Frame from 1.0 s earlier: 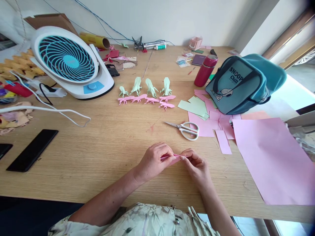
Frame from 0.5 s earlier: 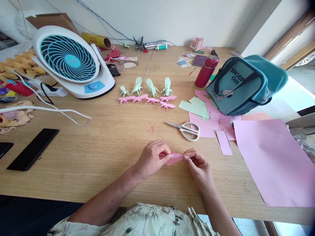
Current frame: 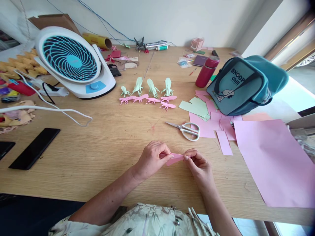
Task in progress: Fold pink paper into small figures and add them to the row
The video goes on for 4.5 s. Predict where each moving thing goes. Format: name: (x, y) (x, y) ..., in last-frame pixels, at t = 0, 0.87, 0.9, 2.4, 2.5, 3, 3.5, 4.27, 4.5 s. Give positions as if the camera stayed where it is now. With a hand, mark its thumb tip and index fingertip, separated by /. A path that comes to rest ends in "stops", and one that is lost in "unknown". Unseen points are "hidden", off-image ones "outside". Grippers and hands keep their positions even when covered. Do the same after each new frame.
folded pink paper: (175, 158) (176, 160) (176, 160) (173, 162) (173, 163) (171, 167) (171, 165) stops
left hand: (171, 154)/(168, 157) (176, 157)/(177, 152) (176, 157)/(177, 152) (172, 157)/(170, 161) (172, 159)/(171, 162) (172, 158)/(171, 160) (174, 157)/(170, 158) (167, 165)/(174, 160) (169, 168)/(175, 161)
right hand: (185, 156)/(185, 159) (181, 159)/(182, 161) (182, 159)/(182, 162) (181, 159)/(182, 162) (179, 160)/(180, 164) (179, 161)/(176, 162) (181, 167)/(173, 159) stops

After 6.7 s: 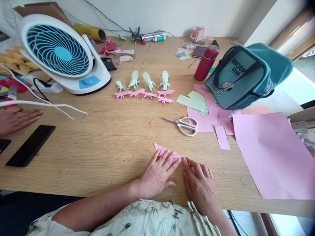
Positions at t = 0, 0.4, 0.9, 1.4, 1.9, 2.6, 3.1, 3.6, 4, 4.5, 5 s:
folded pink paper: (167, 154) (165, 152) (164, 151) (163, 151) (164, 151) (166, 157) (166, 157) (163, 152) (164, 149) stops
left hand: (177, 184)/(180, 159) (180, 188)/(181, 158) (181, 188)/(181, 157) (182, 191)/(179, 158) (182, 191)/(179, 158) (164, 186)/(164, 157) (163, 188)/(164, 158) (168, 183)/(166, 159) (166, 184)/(167, 161) (159, 169)/(159, 153) (158, 166)/(158, 148)
right hand: (187, 173)/(182, 160) (187, 173)/(182, 161) (186, 174)/(182, 161) (186, 173)/(182, 161) (187, 173)/(182, 162) (185, 173)/(178, 158) (182, 170)/(178, 159) (179, 176)/(173, 168) (175, 172)/(168, 162) (175, 173)/(171, 166) (167, 166)/(164, 158)

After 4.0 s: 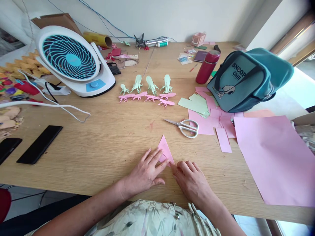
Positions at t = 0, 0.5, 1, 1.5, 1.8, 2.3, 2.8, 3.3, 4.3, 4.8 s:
folded pink paper: (165, 151) (165, 152) (164, 151) (164, 153) (164, 153) (167, 154) (164, 154) (163, 155) (169, 143) (165, 130)
left hand: (167, 185)/(168, 162) (160, 170)/(161, 154) (159, 167)/(159, 150) (161, 168)/(158, 148) (159, 160)/(159, 149) (166, 151)/(162, 143) (162, 141)/(165, 140) (163, 140)/(164, 141) (168, 133)/(164, 134) (169, 129)/(167, 130)
right hand: (176, 174)/(169, 164) (176, 175)/(171, 167) (168, 167)/(165, 159) (177, 179)/(173, 170) (183, 184)/(178, 181) (177, 170)/(176, 163) (176, 166)/(173, 161) (178, 164)/(174, 161) (175, 148)/(176, 152) (168, 134)/(171, 144)

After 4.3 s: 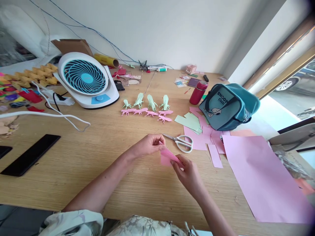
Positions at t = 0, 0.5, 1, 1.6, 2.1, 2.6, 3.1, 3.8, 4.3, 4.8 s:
folded pink paper: (168, 157) (164, 144) (163, 143) (164, 149) (168, 144) (170, 146) (170, 147) (171, 149) stops
left hand: (167, 147)/(163, 147) (168, 143)/(166, 144) (163, 140)/(161, 144) (162, 141)/(162, 144) (161, 137)/(167, 139) (168, 146)/(165, 148) (167, 147)/(165, 149) stops
right hand: (172, 162)/(173, 166) (167, 148)/(169, 157) (168, 149)/(169, 161) (172, 146)/(166, 143) (173, 146)/(173, 148) (171, 147)/(172, 147) stops

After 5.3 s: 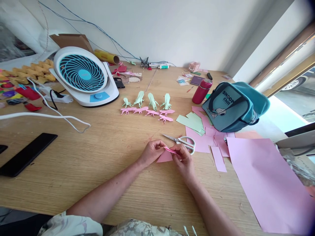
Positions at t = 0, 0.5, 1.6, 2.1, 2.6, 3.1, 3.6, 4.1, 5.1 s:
folded pink paper: (167, 154) (167, 154) (167, 149) (169, 150) (173, 147) (173, 147) (169, 142) stops
left hand: (169, 148)/(167, 150) (168, 147)/(166, 149) (166, 142)/(163, 144) (168, 145)/(165, 145) (171, 149)/(168, 149) (172, 150)/(167, 152) (169, 146)/(165, 148) stops
right hand: (174, 153)/(171, 152) (176, 153)/(169, 151) (177, 149)/(174, 142) (176, 147)/(174, 147) (178, 146)/(177, 144) (177, 147)/(177, 143) (172, 149)/(170, 149) (167, 154)/(165, 154) (165, 155)/(165, 156)

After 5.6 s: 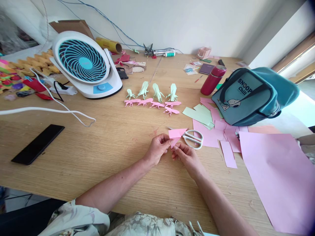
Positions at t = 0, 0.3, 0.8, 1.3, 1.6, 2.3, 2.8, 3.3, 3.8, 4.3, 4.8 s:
folded pink paper: (176, 136) (176, 136) (178, 136) (177, 135) (177, 135) (176, 136) (179, 139) (179, 142) stops

